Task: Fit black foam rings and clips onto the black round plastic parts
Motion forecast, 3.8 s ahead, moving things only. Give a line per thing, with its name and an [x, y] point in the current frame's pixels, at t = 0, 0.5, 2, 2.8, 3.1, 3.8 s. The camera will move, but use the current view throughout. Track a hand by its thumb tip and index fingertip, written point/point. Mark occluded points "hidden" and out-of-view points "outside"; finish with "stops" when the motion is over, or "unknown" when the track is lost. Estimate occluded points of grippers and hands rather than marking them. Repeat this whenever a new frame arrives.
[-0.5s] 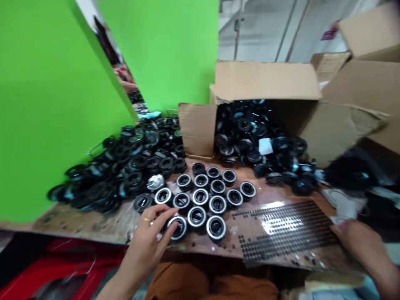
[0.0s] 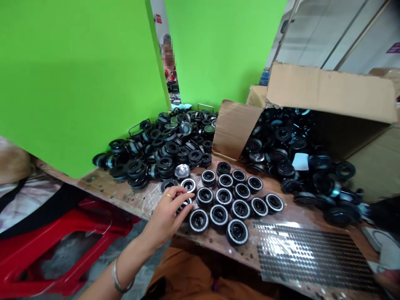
thin silver ring: hidden [305, 197] [222, 166] stops
left hand: [189, 205]/[195, 196] [190, 191]/[194, 183] [219, 173]/[219, 168] [222, 176]/[219, 163] [223, 171]/[218, 167] [220, 173]/[219, 165]

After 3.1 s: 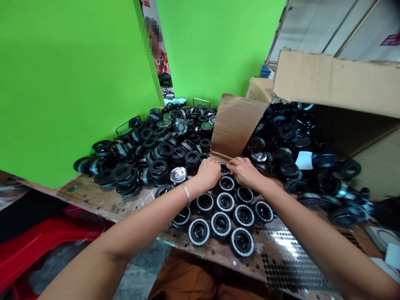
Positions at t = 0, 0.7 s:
right hand: [232, 171]/[226, 171] [247, 172]/[243, 172]

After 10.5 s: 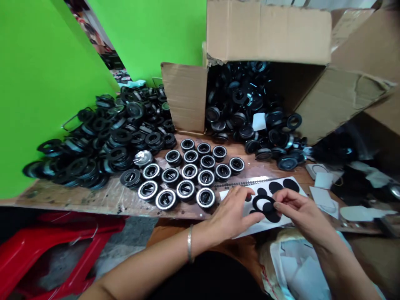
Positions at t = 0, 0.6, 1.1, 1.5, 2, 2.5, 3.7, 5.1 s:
black round plastic part with silver rim: [206, 198] [206, 198] [206, 198] [207, 203] [204, 207] [204, 206] [203, 206] [206, 212]
black foam ring: [263, 204] [206, 203] [204, 199] [210, 202] [204, 205] [204, 204] [204, 204] [206, 211]
left hand: [261, 216]/[256, 198] [206, 209]/[205, 204] [195, 215]/[197, 209] [198, 207]/[202, 202] [195, 207]/[196, 203] [195, 207]/[197, 203] [197, 205]/[197, 201] [199, 201]/[200, 206]
right hand: [273, 203]/[277, 203] [216, 201]/[220, 206] [211, 195]/[214, 197] [216, 198]/[218, 197] [211, 201]/[210, 199] [209, 200]/[210, 198] [211, 198]/[212, 201] [202, 196]/[211, 204]

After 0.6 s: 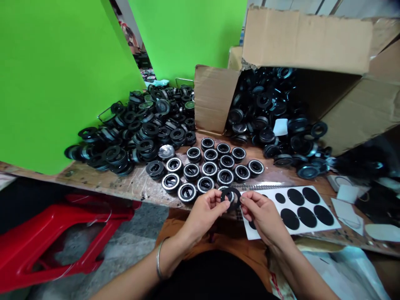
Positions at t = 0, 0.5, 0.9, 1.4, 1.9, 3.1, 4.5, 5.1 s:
black round plastic part with silver rim: [231, 199] [231, 199] [229, 199] [226, 202] [226, 202] [225, 201] [227, 208] [220, 207]
black foam ring: [230, 197] [227, 195] [232, 198] [226, 201] [226, 200] [225, 200] [227, 207] [221, 206]
left hand: [232, 203]/[229, 199] [218, 209]/[217, 204] [220, 201]/[223, 198] [217, 201]/[217, 198] [217, 201]/[217, 198] [219, 200]/[218, 196] [222, 196]/[219, 202] [221, 208]/[213, 200]
right hand: [241, 197]/[243, 203] [234, 191]/[236, 194] [239, 195]/[241, 195] [234, 197]/[232, 196] [232, 196]/[231, 195] [232, 195]/[233, 198] [223, 192]/[230, 201] [226, 197]/[225, 203]

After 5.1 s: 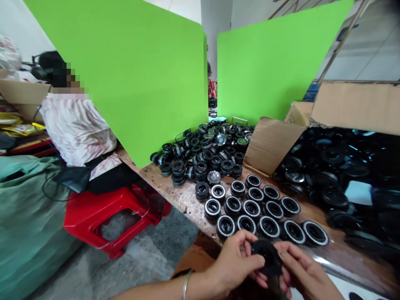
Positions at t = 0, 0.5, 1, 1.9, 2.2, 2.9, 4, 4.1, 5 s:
black round plastic part with silver rim: [266, 259] [192, 148] hidden hidden hidden hidden hidden hidden hidden
black round plastic part with silver rim: [226, 227] [226, 227] [226, 227] [226, 227] [226, 227] [226, 227] [253, 268] [264, 267] [272, 262]
black foam ring: [266, 257] [192, 147] hidden hidden hidden hidden hidden hidden hidden
black foam ring: outside outside outside outside outside [279, 250] [307, 265] [304, 264] [272, 260]
left hand: [270, 261]/[257, 245] [191, 147]/[190, 148] unknown
right hand: [275, 249]/[269, 256] [297, 260]/[296, 266] outside outside outside [290, 257]/[294, 268] [322, 272]/[320, 278] [319, 272]/[319, 280] [285, 265]/[288, 274]

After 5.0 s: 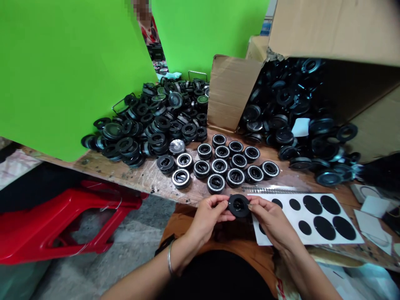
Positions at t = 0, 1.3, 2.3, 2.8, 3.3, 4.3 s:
black round plastic part with silver rim: [238, 206] [238, 206] [238, 216] [94, 109] hidden hidden
black foam ring: [238, 205] [238, 205] [237, 216] [93, 107] hidden hidden
black foam ring: [324, 227] [324, 227] [324, 227] [324, 227] [324, 227] [332, 231]
left hand: [230, 202]/[231, 199] [232, 202]/[231, 197] [240, 221]/[235, 204] [101, 109]/[91, 103] [181, 116]/[178, 111] [311, 232]/[317, 209]
right hand: [248, 205]/[250, 210] [246, 205]/[248, 201] [241, 223]/[242, 212] unknown

